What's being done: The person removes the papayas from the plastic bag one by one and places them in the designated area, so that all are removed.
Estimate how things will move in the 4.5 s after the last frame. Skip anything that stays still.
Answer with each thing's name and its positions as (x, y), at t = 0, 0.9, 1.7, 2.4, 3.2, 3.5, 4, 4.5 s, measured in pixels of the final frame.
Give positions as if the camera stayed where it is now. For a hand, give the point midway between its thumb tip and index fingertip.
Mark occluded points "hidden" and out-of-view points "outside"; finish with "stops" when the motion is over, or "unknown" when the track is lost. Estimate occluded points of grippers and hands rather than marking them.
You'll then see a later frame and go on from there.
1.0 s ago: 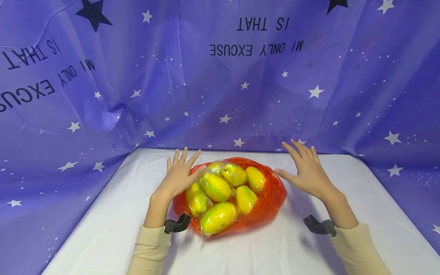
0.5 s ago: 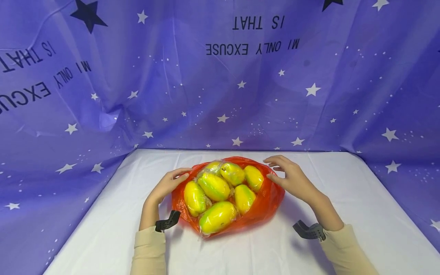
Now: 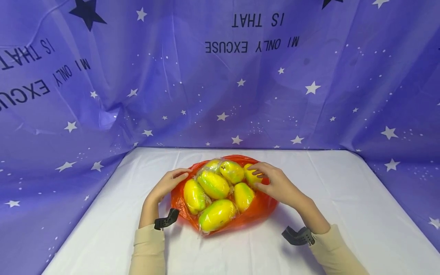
right hand: (250, 179) (242, 191) (240, 198) (240, 201) (241, 200) (243, 198) (245, 195) (246, 194)

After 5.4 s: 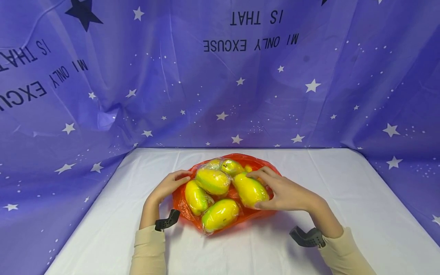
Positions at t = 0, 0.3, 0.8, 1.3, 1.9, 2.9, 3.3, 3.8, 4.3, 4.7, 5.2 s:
yellow papaya in clear wrap: (251, 191) (251, 187) (254, 182) (260, 172) (274, 165) (289, 162) (291, 163) (294, 167) (297, 171) (296, 176) (297, 176)
right hand: (249, 192) (251, 190) (254, 184) (260, 175) (275, 165) (291, 161) (293, 162) (294, 165) (296, 169) (295, 174) (295, 174)

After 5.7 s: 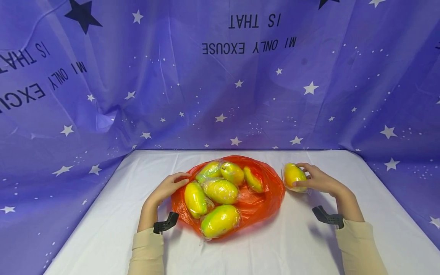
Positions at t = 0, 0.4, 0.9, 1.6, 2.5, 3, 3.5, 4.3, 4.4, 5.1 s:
right hand: (295, 176) (297, 172) (294, 164) (269, 170) (232, 202) (225, 214) (222, 219) (220, 219) stops

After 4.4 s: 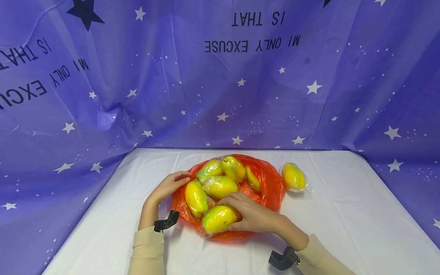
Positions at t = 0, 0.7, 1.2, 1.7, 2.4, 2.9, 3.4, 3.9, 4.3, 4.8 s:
yellow-green papaya in clear wrap: (221, 219) (222, 216) (224, 212) (228, 206) (235, 198) (244, 189) (253, 185) (260, 181) (271, 175) (282, 172)
right hand: (221, 218) (223, 215) (226, 210) (231, 204) (239, 197) (248, 189) (256, 186) (265, 180) (277, 176) (287, 172)

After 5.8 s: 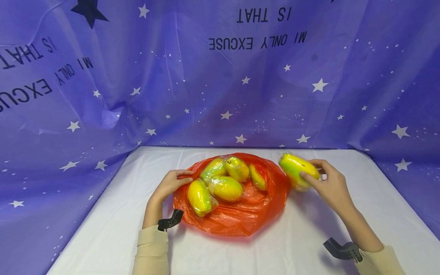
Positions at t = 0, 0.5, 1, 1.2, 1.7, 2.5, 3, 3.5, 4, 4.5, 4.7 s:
yellow-green papaya in clear wrap: (300, 170) (310, 166) (320, 166) (321, 166) (329, 168) (324, 175) stops
right hand: (306, 168) (319, 166) (329, 164) (330, 164) (338, 166) (336, 172) (335, 175) (335, 176) (335, 171) (330, 165) (326, 164)

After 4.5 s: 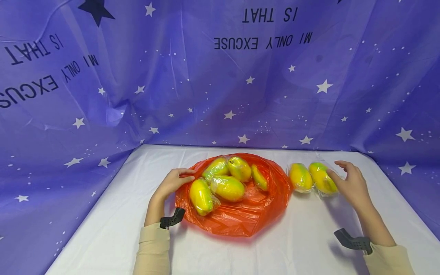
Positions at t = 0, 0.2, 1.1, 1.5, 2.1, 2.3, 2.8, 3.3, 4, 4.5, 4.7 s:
right hand: (333, 167) (329, 165) (278, 171) (252, 182) (239, 185) (235, 185) (230, 187) stops

